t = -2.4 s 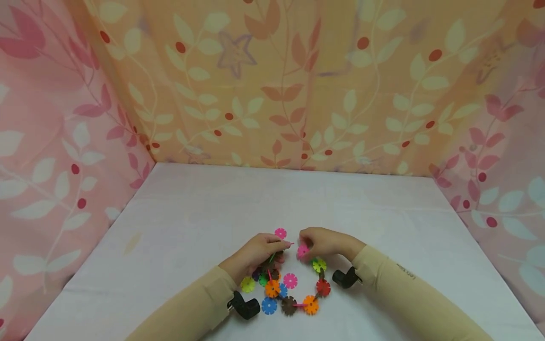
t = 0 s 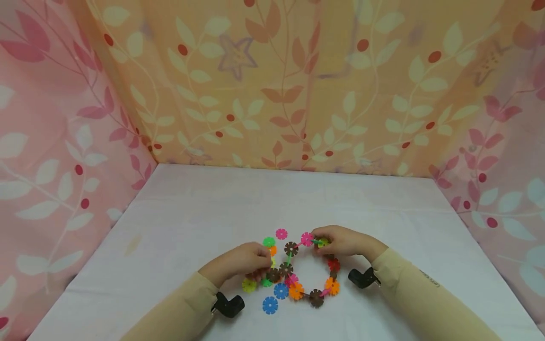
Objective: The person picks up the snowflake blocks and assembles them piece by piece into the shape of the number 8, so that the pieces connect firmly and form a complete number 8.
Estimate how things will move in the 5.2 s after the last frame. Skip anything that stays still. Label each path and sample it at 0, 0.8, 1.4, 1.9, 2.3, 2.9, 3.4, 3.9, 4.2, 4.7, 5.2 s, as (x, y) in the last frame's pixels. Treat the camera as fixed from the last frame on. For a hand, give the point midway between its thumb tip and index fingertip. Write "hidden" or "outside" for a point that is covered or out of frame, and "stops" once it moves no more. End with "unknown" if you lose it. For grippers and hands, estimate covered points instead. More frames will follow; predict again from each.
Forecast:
multicolored snowflake block ring: (310, 269) (316, 268) (303, 282) (295, 269) (287, 286) (294, 292) (296, 294) (291, 294) stops
pink snowflake block: (291, 280) (291, 280) (291, 280) (291, 280) (291, 280) (296, 250) (293, 251) (290, 255) (290, 256) (291, 258) (295, 257)
orange snowflake block: (272, 250) (280, 238) stops
green snowflake block: (269, 242) (269, 233) (267, 227) stops
right hand: (313, 251) (316, 249) (302, 261) (306, 255) (309, 259) (299, 255) (296, 258) (293, 261) (294, 261) (293, 266) (296, 262)

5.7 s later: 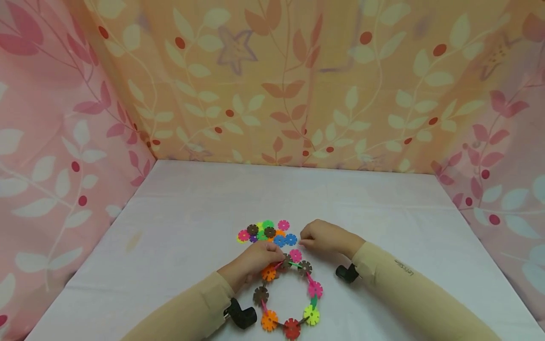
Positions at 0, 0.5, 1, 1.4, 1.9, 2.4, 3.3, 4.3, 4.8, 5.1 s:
pink snowflake block: (295, 255) (295, 255) (295, 255) (295, 255) (295, 255) (295, 255) (295, 255) (298, 252) (299, 251) (301, 239)
blue snowflake block: (290, 240) (291, 242) (293, 250) (293, 252) (293, 252) (292, 251) (292, 250) stops
left hand: (285, 261) (287, 262) (283, 257) (284, 258) (284, 259) (284, 256) (284, 254) (295, 257) stops
right hand: (300, 250) (292, 242) (295, 254) (296, 254) (296, 256) (296, 253) (295, 252) (291, 256) (299, 256) (302, 243)

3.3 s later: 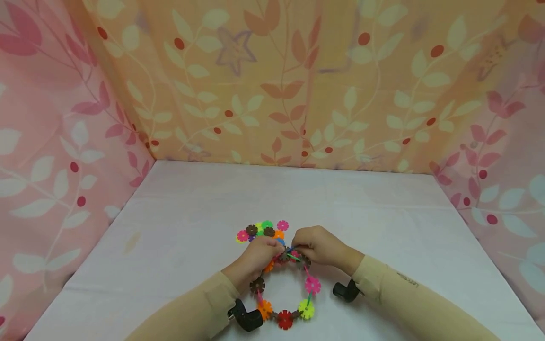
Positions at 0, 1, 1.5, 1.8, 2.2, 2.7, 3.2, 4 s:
pink snowflake block: (295, 255) (297, 253) (298, 251) (300, 239) (299, 241) (297, 240) stops
left hand: (283, 254) (294, 257) (292, 257) (292, 253) (292, 253) (294, 252) (293, 250) (290, 245)
right hand: (294, 252) (290, 256) (298, 256) (301, 243) (300, 244) (297, 242) (295, 241) (284, 230)

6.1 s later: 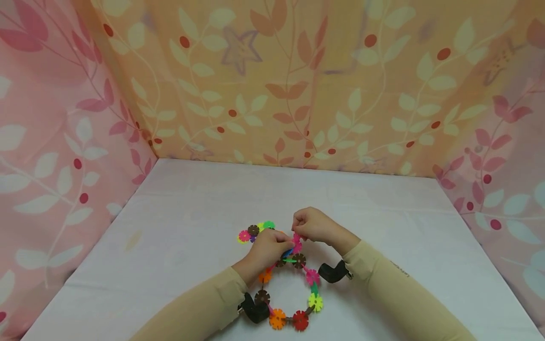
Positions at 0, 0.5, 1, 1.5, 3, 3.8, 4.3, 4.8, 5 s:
multicolored snowflake block ring: (290, 289) (292, 290) (304, 279) (311, 283) (310, 288) (320, 283) (326, 283) stops
pink snowflake block: (296, 245) (298, 248) (300, 235) (304, 241) (295, 245) (300, 244) (303, 243) stops
pink snowflake block: (296, 237) (297, 241) (299, 224) (302, 229) (291, 233) (294, 234) (298, 233) hidden hidden
blue snowflake block: (288, 254) (290, 254) (297, 244) (301, 247) (294, 254) (300, 254) (304, 252) stops
blue snowflake block: hidden hidden hidden (280, 245) (284, 224) (287, 227) (289, 230) stops
left hand: (294, 247) (295, 247) (296, 240) (275, 242) (282, 223) (284, 228) (286, 231) (286, 232) (281, 237)

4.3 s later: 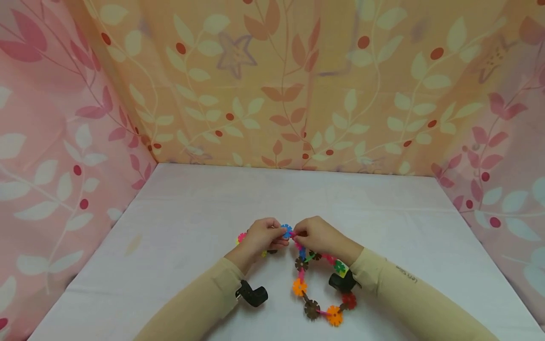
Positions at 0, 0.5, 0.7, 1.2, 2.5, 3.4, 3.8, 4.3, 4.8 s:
pink snowflake block: (301, 244) (303, 246) (305, 246) (310, 247) stops
blue snowflake block: (287, 231) (288, 232) (289, 231) (295, 233) (296, 232) (294, 231) (294, 230) (293, 233) (301, 228)
brown snowflake block: (272, 248) (272, 248) (272, 248) (278, 247) (284, 232) (282, 232) (284, 232) (285, 234) (291, 227)
left hand: (284, 232) (284, 233) (279, 238) (275, 249) (286, 236) (282, 239) (283, 237) (284, 238) (282, 233)

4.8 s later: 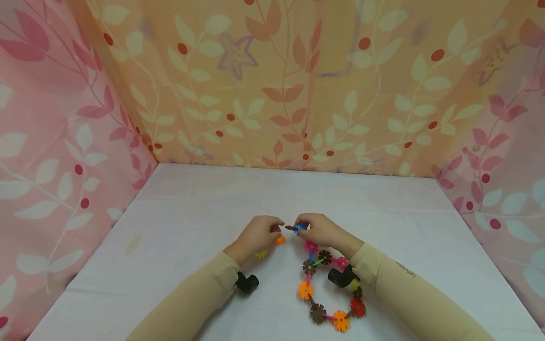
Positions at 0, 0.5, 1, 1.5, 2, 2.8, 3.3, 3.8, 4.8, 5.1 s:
multicolored snowflake block ring: (331, 286) (335, 289) (335, 291) (334, 293) (335, 292) (336, 292) (337, 293) (338, 294) stops
pink snowflake block: (312, 246) (323, 245) (321, 249) (319, 251) (320, 251) (321, 250) (322, 251) (322, 251) (326, 255) (326, 256)
blue snowflake block: (312, 257) (320, 256) (319, 259) (317, 262) (319, 261) (320, 260) (321, 261) (321, 262) (325, 265) (325, 266)
blue snowflake block: (301, 228) (314, 225) (310, 233) (308, 235) (308, 236) (309, 236) hidden hidden hidden hidden
brown snowflake block: (291, 227) (306, 224) (303, 228) (301, 228) (300, 229) (300, 229) (301, 230) (307, 230) hidden hidden
orange snowflake block: (280, 240) (280, 238) (291, 230) (290, 229) (290, 231) (289, 230) (291, 232) (294, 231) stops
left hand: (282, 233) (279, 241) (290, 231) (289, 229) (290, 230) (288, 230) (289, 231) (279, 227) (266, 245) (274, 240)
right hand: (295, 233) (309, 230) (304, 233) (302, 233) (302, 234) (300, 234) (298, 235) (301, 237) (294, 238) (294, 237)

